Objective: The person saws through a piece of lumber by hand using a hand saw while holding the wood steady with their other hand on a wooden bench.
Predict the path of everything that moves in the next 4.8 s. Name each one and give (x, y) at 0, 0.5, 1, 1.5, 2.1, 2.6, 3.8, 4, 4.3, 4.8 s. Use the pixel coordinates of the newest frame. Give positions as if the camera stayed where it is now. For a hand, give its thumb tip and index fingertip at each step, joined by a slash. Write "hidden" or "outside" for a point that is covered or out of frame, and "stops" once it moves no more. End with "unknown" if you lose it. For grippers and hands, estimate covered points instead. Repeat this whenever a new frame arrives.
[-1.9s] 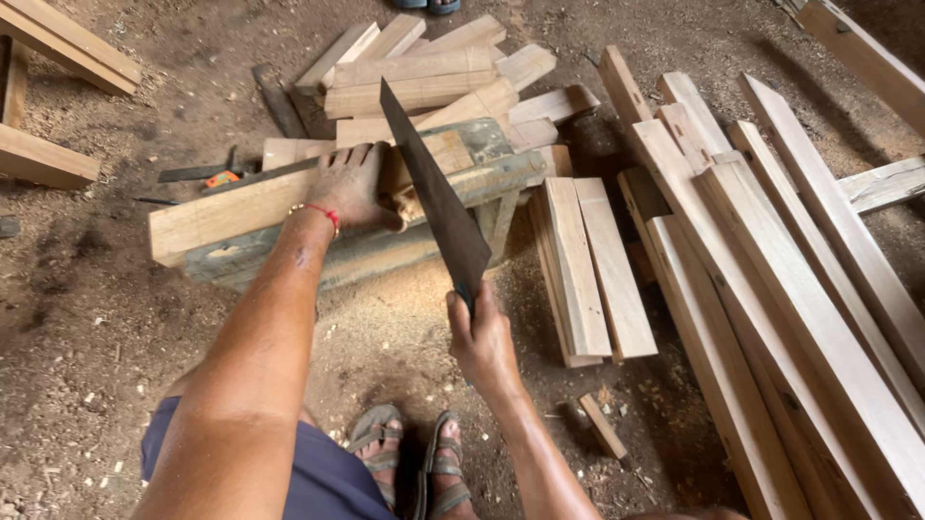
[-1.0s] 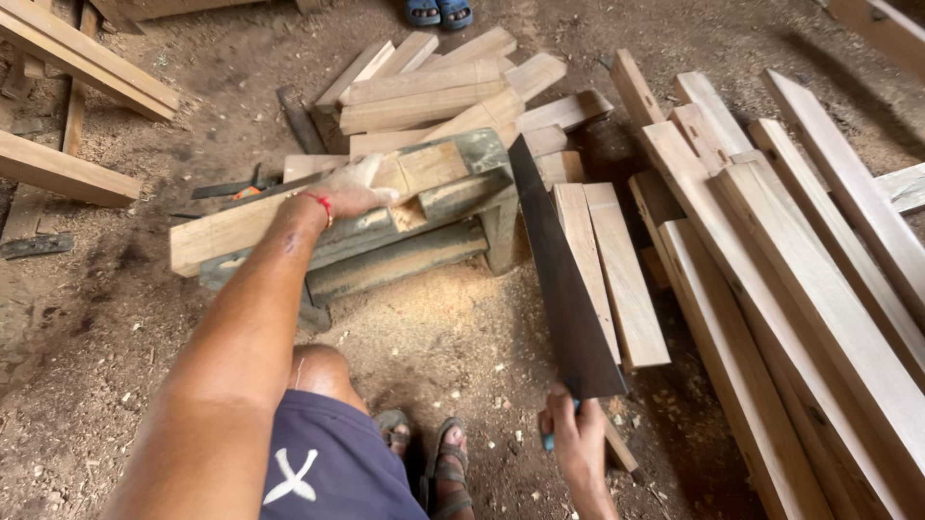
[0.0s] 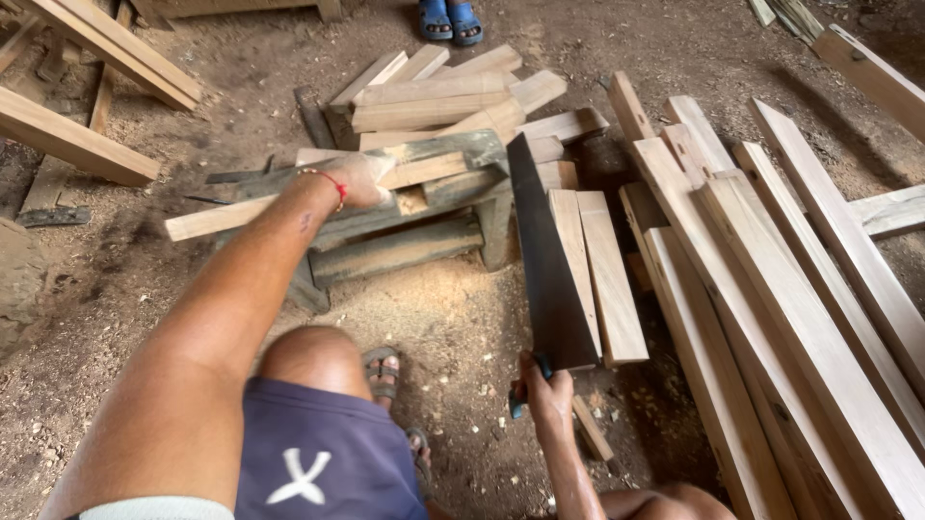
hand saw with dark blade: (548, 274) (557, 285) (524, 298) (488, 285) (475, 292) (437, 194) (434, 186) (462, 262) (467, 264) (477, 299)
short light wooden plank: (315, 196) (324, 200) (328, 177) (326, 193) stops
left hand: (385, 201)/(391, 160) (402, 202)/(407, 164) (399, 141)/(392, 134) (412, 191)/(384, 145) (405, 231)/(382, 153) stops
right hand: (527, 356)/(524, 369) (534, 364)/(527, 371) (538, 402)/(526, 393) (512, 383)/(499, 386) (491, 390)/(482, 397) (454, 269)/(462, 265) (448, 259)/(460, 255) (476, 342)/(467, 366) (483, 347)/(475, 360) (489, 398)/(480, 412)

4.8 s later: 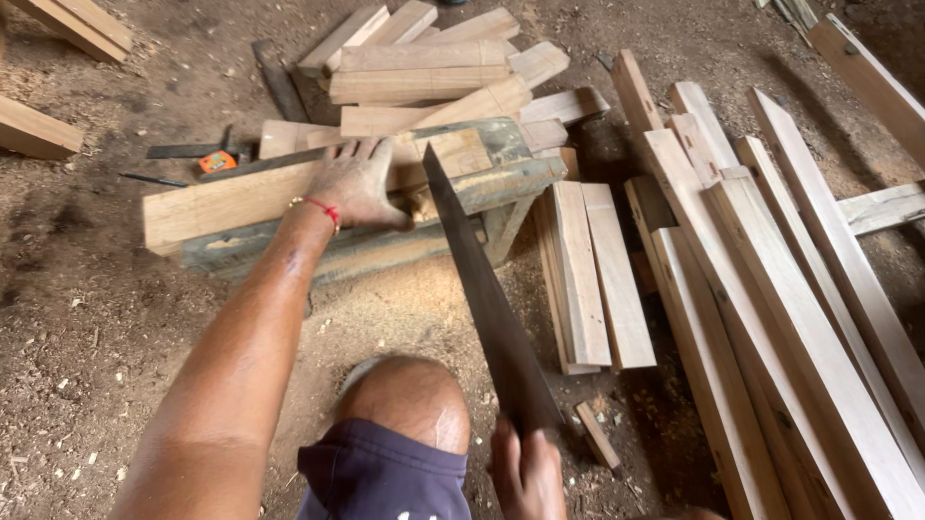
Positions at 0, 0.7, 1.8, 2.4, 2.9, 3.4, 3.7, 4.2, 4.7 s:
hand saw with dark blade: (494, 315) (556, 323) (546, 319) (556, 316) (499, 326) (456, 208) (503, 324) (482, 291) (571, 318)
left hand: (410, 231)/(382, 137) (418, 172)/(387, 122) (417, 193)/(410, 169) (422, 189)/(390, 141) (414, 230)/(388, 141) (418, 239)/(383, 147) (419, 237)/(385, 144) (414, 237)/(385, 149) (422, 193)/(386, 139)
right hand: (512, 428)/(500, 440) (552, 419)/(543, 402) (543, 412)/(537, 396) (562, 425)/(544, 447) (521, 429)/(509, 446) (476, 297)/(474, 294) (521, 425)/(509, 437) (497, 386)/(483, 414) (587, 434)/(571, 438)

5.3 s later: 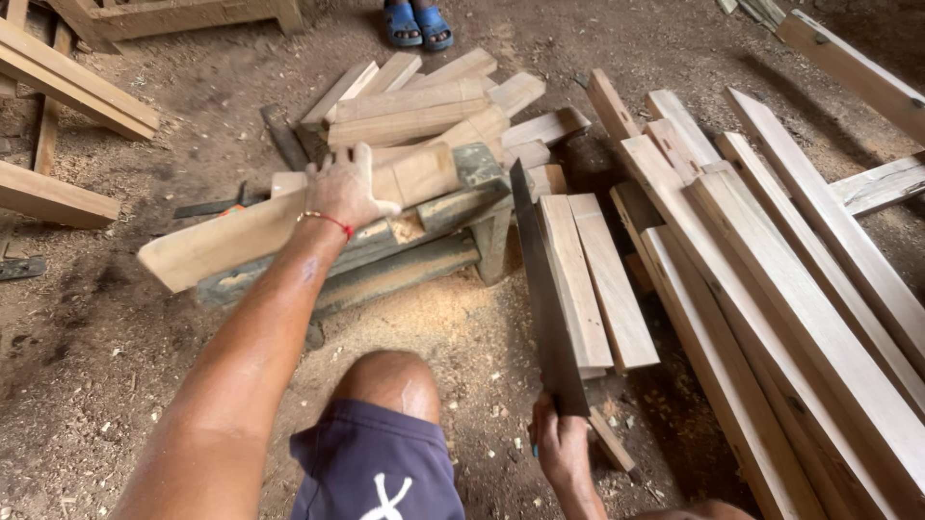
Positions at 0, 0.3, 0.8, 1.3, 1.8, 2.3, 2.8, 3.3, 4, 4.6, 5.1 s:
hand saw with dark blade: (548, 311) (544, 295) (525, 299) (522, 299) (524, 298) (552, 293) (485, 301) (463, 270) (474, 302) (463, 292) (534, 312)
left hand: (398, 215)/(360, 155) (382, 226)/(360, 192) (284, 266)/(272, 220) (287, 265)/(264, 219) (276, 239)/(273, 216) (283, 208)/(284, 201) (397, 245)/(358, 157) (399, 248)/(359, 165) (397, 254)/(359, 167) (393, 250)/(359, 169) (390, 230)/(355, 168)
right hand: (552, 397)/(536, 396) (547, 383)/(531, 396) (530, 386)/(518, 383) (528, 389)/(521, 372) (535, 385)/(530, 365) (557, 394)/(542, 412) (509, 389)/(494, 412) (490, 348)/(478, 383) (496, 390)/(487, 419) (494, 382)/(483, 399) (568, 421)/(553, 424)

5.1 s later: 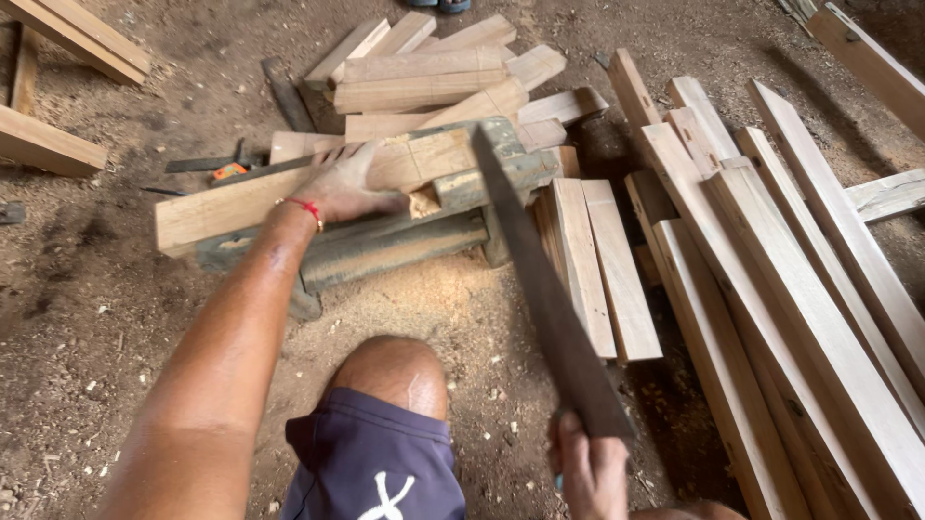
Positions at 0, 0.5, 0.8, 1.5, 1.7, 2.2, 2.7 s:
hand saw with dark blade: (552, 306) (565, 287) (576, 273) (570, 275) stops
left hand: (405, 209)/(371, 139) (378, 183)/(345, 143) (379, 206)/(366, 165) (368, 190)/(364, 161) (367, 189)/(363, 163) (370, 185)/(368, 163) (379, 185)/(374, 161)
right hand: (580, 421)/(563, 423) (582, 378)/(565, 399) (584, 361)/(567, 378) (577, 365)/(560, 383) stops

